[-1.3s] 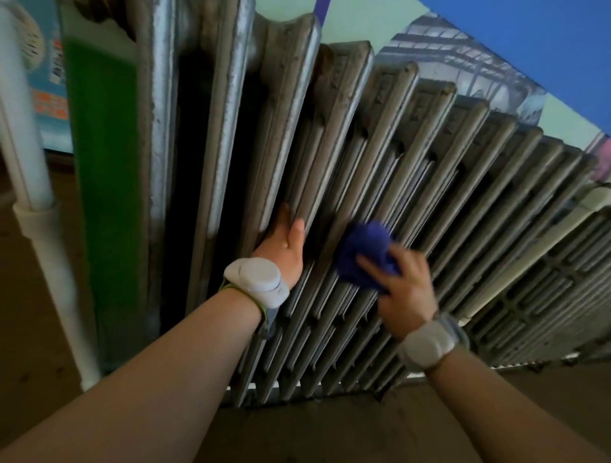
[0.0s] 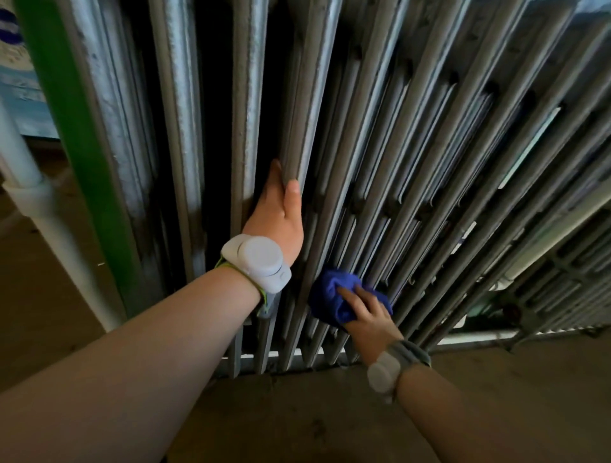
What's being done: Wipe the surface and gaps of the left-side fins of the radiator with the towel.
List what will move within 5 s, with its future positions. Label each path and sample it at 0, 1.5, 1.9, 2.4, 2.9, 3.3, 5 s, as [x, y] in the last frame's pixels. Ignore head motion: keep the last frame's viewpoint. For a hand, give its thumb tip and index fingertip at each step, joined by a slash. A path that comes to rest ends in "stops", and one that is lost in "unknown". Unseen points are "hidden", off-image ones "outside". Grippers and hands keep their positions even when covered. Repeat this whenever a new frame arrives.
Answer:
blue towel: [342, 297] [330, 335] [341, 300] [335, 315] [322, 355] [319, 340] hidden
left hand: [291, 176]/[275, 151] [290, 209]/[272, 191] [287, 223]/[267, 208] [286, 224]/[268, 211] [287, 224]/[266, 214] [288, 232]/[274, 211] [230, 155]/[233, 152]
right hand: [356, 336]/[335, 324] [333, 372]/[316, 339] [343, 332]/[334, 301] [337, 330]/[327, 309] [324, 375]/[306, 359] [334, 376]/[317, 361] unknown

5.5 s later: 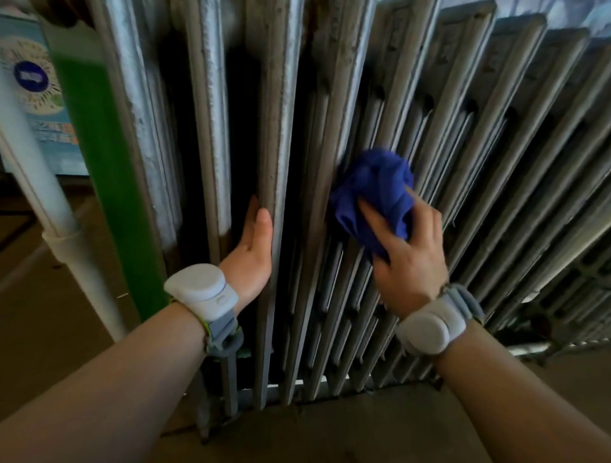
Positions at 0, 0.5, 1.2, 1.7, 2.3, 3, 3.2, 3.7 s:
blue towel: hidden [345, 307] [340, 323] [345, 280] [349, 275] [338, 315] [333, 356] [332, 363]
left hand: [265, 209]/[258, 205] [264, 223]/[254, 210] [269, 240]/[256, 224] [268, 248]/[254, 231] [269, 265]/[256, 249] [269, 274]/[258, 271] [267, 274]/[258, 269] [275, 277]/[254, 263]

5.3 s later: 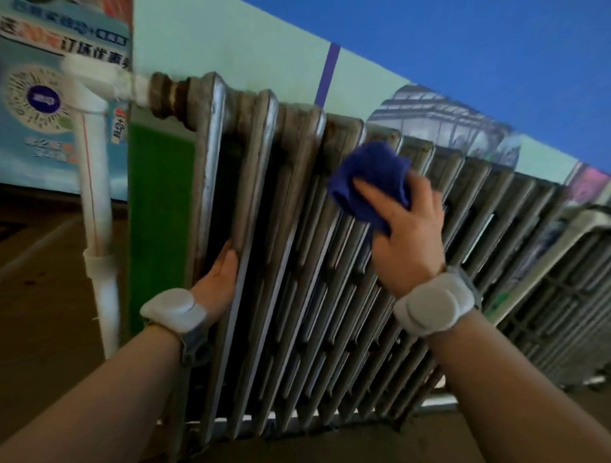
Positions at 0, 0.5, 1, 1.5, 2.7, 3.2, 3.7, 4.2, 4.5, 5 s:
blue towel: [370, 183] [318, 246] [336, 196] [329, 228] [295, 330] [305, 289] [305, 294] [283, 380] [296, 313] [276, 399]
left hand: [238, 248]/[232, 234] [239, 251]/[234, 236] [235, 250]/[231, 234] [235, 249]/[231, 231] [236, 259]/[226, 243] [234, 274]/[222, 265] [236, 291]/[225, 279] [232, 301]/[217, 287] [229, 304]/[214, 294] [232, 309]/[216, 292]
right hand: [380, 221]/[362, 178] [323, 278]/[305, 250] [336, 227]/[324, 196] [336, 258]/[322, 221] [301, 358]/[290, 333] [304, 310]/[300, 294] [308, 318]/[298, 294] [286, 412]/[272, 387] [299, 331]/[299, 312] [275, 420]/[270, 410]

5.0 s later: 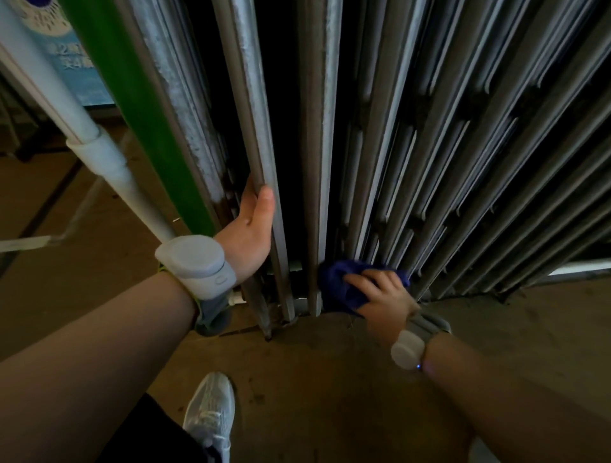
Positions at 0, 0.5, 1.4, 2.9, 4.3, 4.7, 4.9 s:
blue towel: [353, 284] [351, 302] outside [284, 206] hidden hidden [297, 272]
left hand: [268, 186]/[251, 171] [267, 184]/[249, 173] [168, 110]/[172, 102] [173, 111]/[180, 103] [199, 168]/[212, 181] [208, 188]/[217, 192] [209, 184]/[210, 180]
right hand: [355, 305]/[347, 296] [358, 325]/[339, 316] [358, 10]/outside [284, 210]/[262, 213] unknown

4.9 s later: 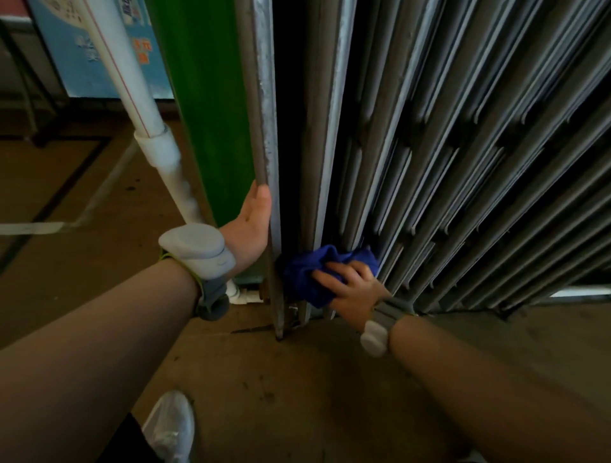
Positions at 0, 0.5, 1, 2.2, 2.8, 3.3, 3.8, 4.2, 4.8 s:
blue towel: [323, 274] [331, 225] [313, 309] [277, 277] outside [192, 99] [233, 105] [229, 12] [227, 73]
left hand: [266, 184]/[259, 181] [270, 212]/[263, 205] [282, 217]/[265, 204] [157, 159]/[142, 136] [132, 103]/[138, 75] [146, 109]/[152, 83] [160, 112]/[161, 96] [147, 108]/[160, 95] [144, 114]/[157, 95]
right hand: [345, 317]/[328, 307] [337, 247]/[325, 242] [328, 347]/[316, 341] [300, 299]/[265, 279] outside [200, 132]/[206, 127] [203, 140]/[224, 127] [201, 51]/[225, 37] [222, 117]/[241, 116]

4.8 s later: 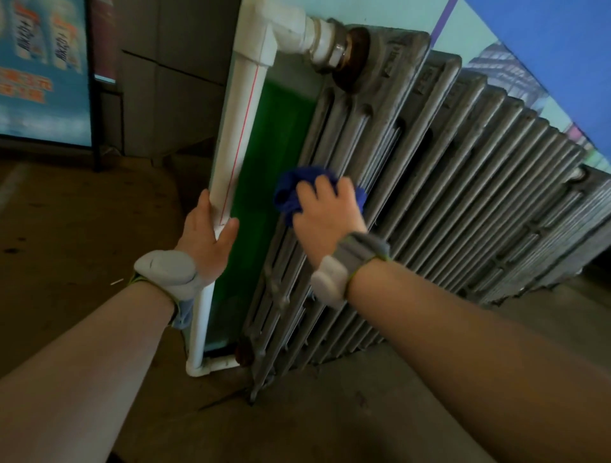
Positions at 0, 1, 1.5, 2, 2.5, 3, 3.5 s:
blue towel: [311, 194] [278, 273] [270, 275] [300, 248] [274, 269] [262, 334] [257, 298]
left hand: [243, 213]/[217, 189] [220, 251]/[193, 196] [217, 263]/[206, 214] [224, 272]/[205, 226] [231, 273]/[206, 227] [217, 278]/[200, 235] [213, 278]/[204, 235]
right hand: [308, 221]/[313, 219] [256, 290]/[260, 280] [252, 291]/[256, 278] [302, 269]/[296, 270] [276, 292]/[275, 293] [248, 349]/[247, 326] [242, 312]/[247, 293]

